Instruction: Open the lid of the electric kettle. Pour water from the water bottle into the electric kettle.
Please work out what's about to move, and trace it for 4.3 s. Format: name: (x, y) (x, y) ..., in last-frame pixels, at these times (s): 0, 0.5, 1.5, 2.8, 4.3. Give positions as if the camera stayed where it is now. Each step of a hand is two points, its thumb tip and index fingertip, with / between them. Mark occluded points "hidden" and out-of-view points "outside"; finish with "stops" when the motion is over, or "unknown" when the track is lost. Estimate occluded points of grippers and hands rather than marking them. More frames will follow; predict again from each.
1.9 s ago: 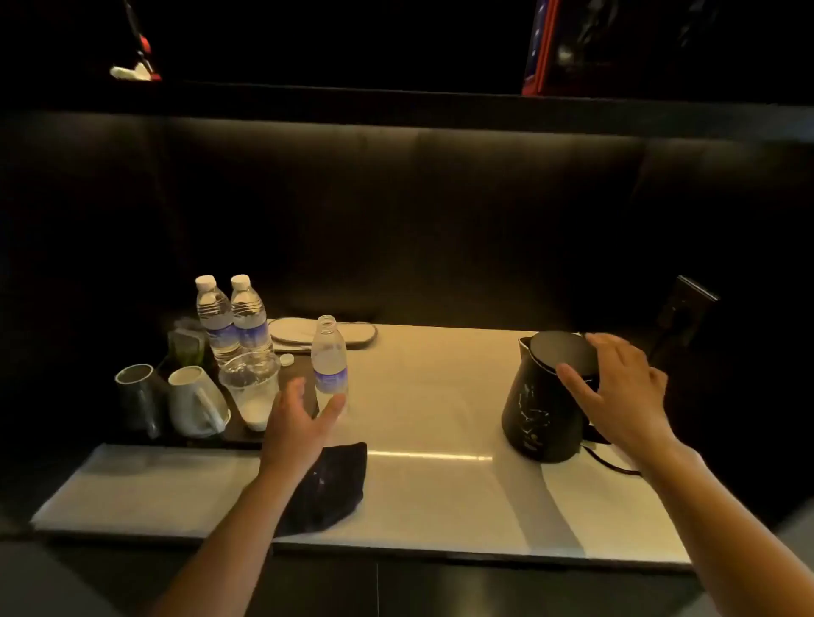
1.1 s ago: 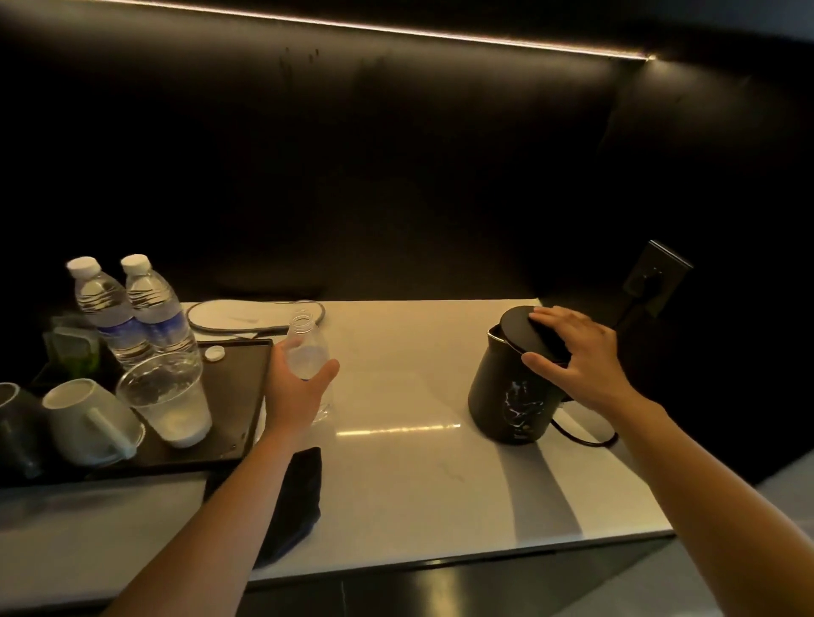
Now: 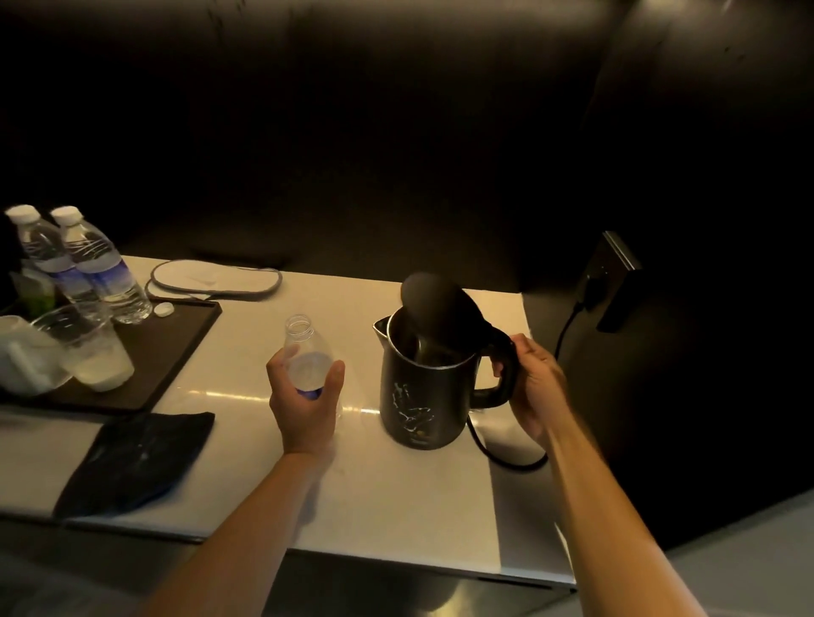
uncapped clear water bottle: (310, 374) (310, 365) (315, 322) (337, 291) (335, 300)
left hand: (336, 362)/(295, 346) (335, 353)/(298, 335) (361, 334)/(370, 296) (376, 326)/(387, 281) (371, 332)/(379, 292)
right hand: (515, 341)/(496, 351) (461, 340)/(472, 301) (493, 322)/(491, 294) stops

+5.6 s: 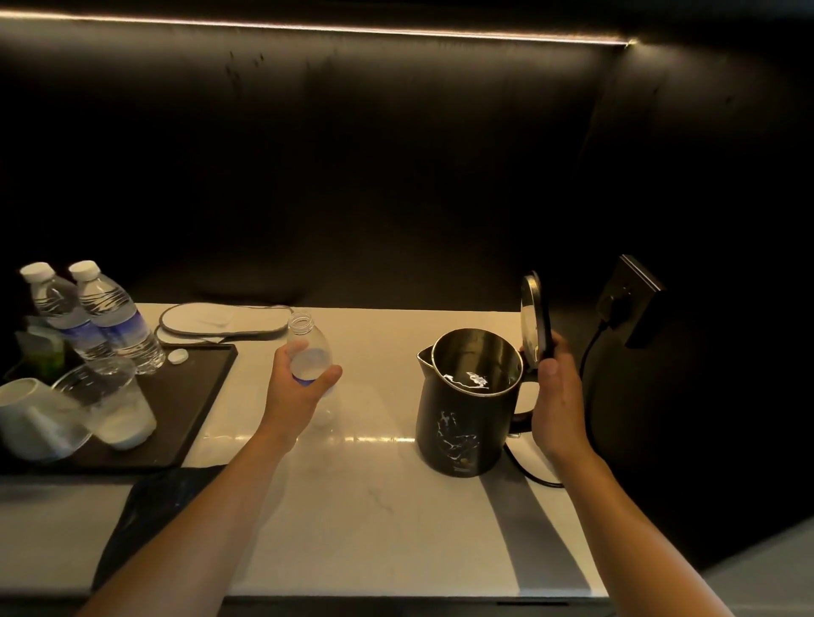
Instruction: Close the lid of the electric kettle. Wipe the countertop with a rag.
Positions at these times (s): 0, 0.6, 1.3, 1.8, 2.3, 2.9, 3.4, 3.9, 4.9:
dark rag: (155, 519) (155, 519) (155, 519) (155, 527) (189, 515) (429, 399) (421, 390) (416, 379) (420, 370)
left hand: (339, 365)/(307, 340) (312, 393)/(272, 384) (434, 379)/(440, 359) (242, 470)/(229, 460) (232, 501)/(229, 478) (437, 390)/(423, 358) (432, 390)/(417, 362) (423, 375)/(424, 355) (428, 347)/(454, 358)
right hand: (538, 354)/(532, 326) (557, 346)/(535, 317) (476, 370)/(482, 318) (463, 376)/(483, 324) (452, 376)/(486, 329) (454, 372)/(491, 326) (459, 370)/(492, 327) (474, 357)/(486, 324) (483, 345)/(470, 320)

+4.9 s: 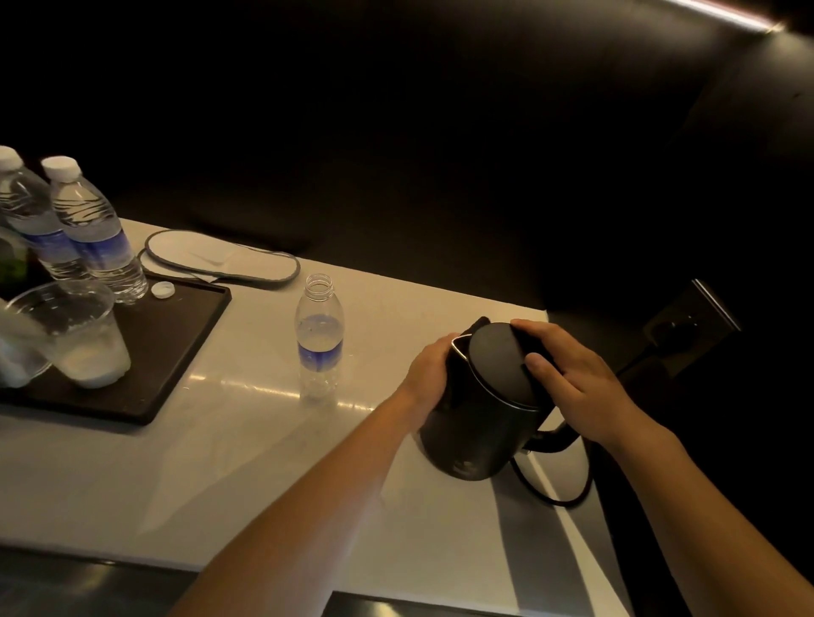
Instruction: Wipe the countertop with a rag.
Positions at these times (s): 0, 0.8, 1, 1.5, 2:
dark rag: (455, 369) (443, 398) (447, 411) (436, 474) (273, 520)
left hand: (455, 337)/(483, 356) (430, 380)/(453, 372) (426, 401)/(439, 378) (396, 442)/(410, 434) (316, 506)/(304, 454)
right hand: (528, 352)/(513, 319) (533, 354)/(526, 325) (534, 356)/(531, 326) (533, 363)/(538, 330) (531, 362)/(539, 331)

